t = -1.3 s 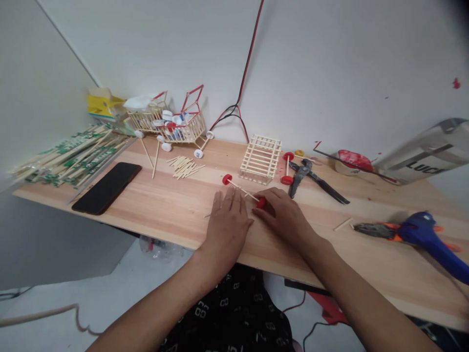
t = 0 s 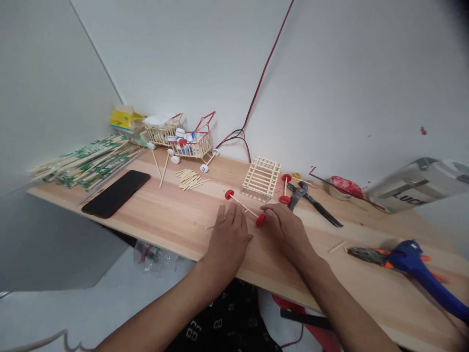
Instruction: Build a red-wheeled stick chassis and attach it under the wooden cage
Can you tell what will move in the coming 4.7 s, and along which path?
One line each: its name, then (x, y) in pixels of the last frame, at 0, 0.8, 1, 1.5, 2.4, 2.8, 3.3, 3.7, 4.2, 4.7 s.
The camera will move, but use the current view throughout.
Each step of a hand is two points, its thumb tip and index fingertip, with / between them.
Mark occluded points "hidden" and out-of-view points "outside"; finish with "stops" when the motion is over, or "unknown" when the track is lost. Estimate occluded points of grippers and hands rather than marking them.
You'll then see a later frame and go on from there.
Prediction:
right hand: (268, 210)/(261, 212) (268, 212)/(261, 210) (269, 212)/(262, 209) (267, 212)/(259, 207) (269, 209)/(261, 203) (271, 209)/(262, 205) (271, 209)/(261, 207) (271, 209)/(261, 207) (269, 210)/(262, 209) (257, 221)/(258, 214)

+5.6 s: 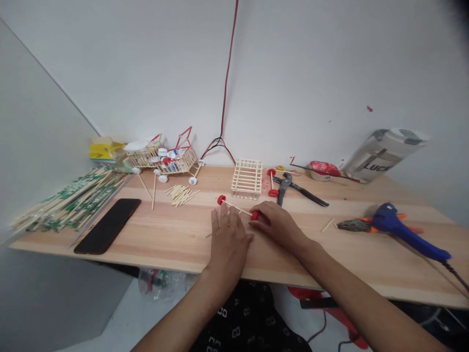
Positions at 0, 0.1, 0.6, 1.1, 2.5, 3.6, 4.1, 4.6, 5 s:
left hand: (248, 230)/(238, 210) (241, 227)/(238, 211) (235, 224)/(236, 217) (234, 224)/(237, 214) (234, 224)/(237, 219) stops

